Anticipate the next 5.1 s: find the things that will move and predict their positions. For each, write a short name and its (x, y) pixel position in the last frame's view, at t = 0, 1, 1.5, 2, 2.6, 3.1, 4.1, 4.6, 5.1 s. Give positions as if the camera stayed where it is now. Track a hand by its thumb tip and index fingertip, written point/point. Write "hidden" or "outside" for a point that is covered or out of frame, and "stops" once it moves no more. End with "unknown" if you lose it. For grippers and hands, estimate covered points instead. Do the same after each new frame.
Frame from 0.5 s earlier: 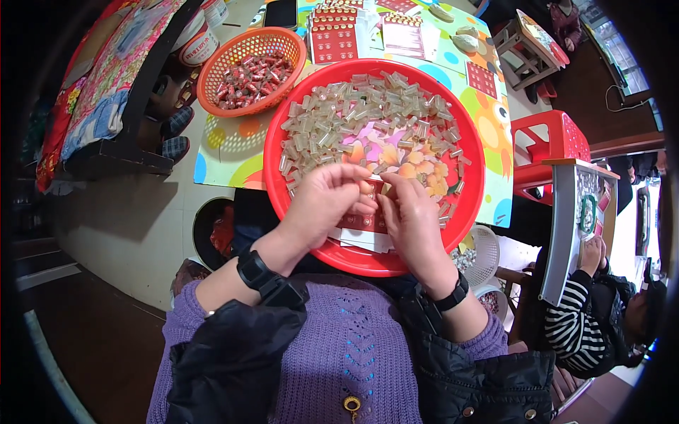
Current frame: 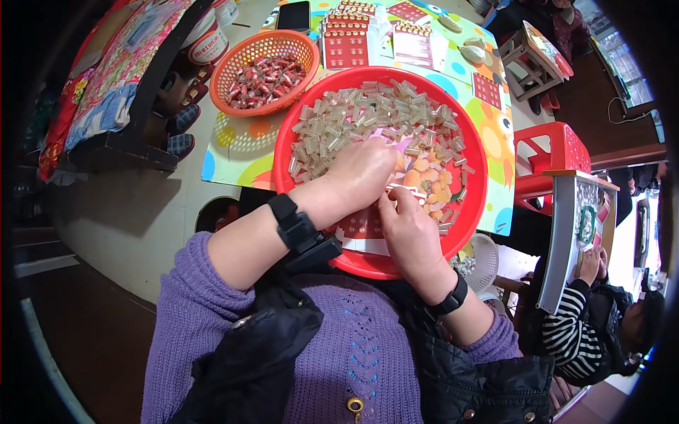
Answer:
small clear plastic tube: hidden (365, 198) (369, 201) (378, 202) (370, 200) (277, 69) hidden hidden hidden
red and gold sticker label: hidden (379, 199) (379, 199) (380, 200) (370, 200) (277, 69) hidden hidden hidden
red and gold sticker label: hidden hidden hidden hidden hidden hidden hidden (395, 209) (380, 203)
left hand: (386, 170)/(385, 166) (368, 199)/(373, 195) (368, 199)/(373, 190) (372, 202)/(378, 190) (362, 196)/(373, 186) (271, 72)/(284, 58) (376, 211)/(375, 209) (374, 201)/(381, 192) (368, 208)/(377, 191)
right hand: (391, 213)/(383, 193) (392, 218)/(386, 201) (386, 202)/(392, 200) (384, 202)/(387, 201) (384, 208)/(382, 191) (366, 211)/(366, 196) (383, 223)/(379, 201) (401, 211)/(408, 210) (388, 206)/(396, 207)

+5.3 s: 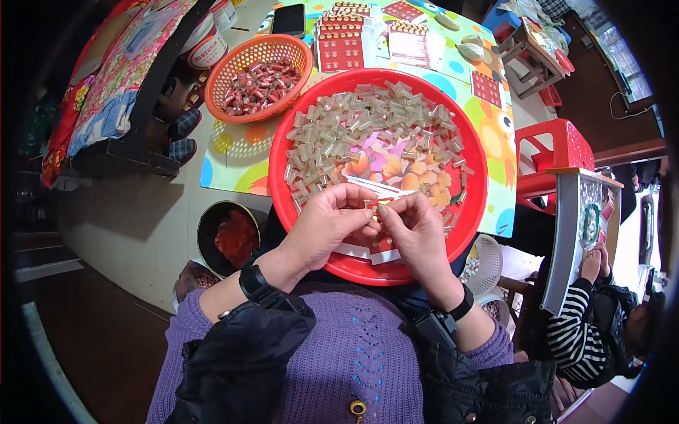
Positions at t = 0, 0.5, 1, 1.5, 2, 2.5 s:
small clear plastic tube: (372, 211) (377, 210) (356, 204) hidden hidden hidden
red and gold sticker label: (376, 210) (377, 209) (356, 204) hidden hidden hidden
sheet of red and gold labels: (382, 233) (382, 233) (382, 233) (384, 218) (381, 195) (380, 213)
left hand: (367, 212)/(374, 198) (369, 210)/(377, 196) (353, 200)/(364, 189) (345, 161)/(341, 151) (370, 207)/(371, 194) (364, 219)/(360, 208)
right hand: (383, 210)/(391, 211) (383, 208)/(385, 207) (391, 213)/(390, 196) (408, 198)/(410, 190) (402, 209)/(405, 187) (410, 211)/(409, 203)

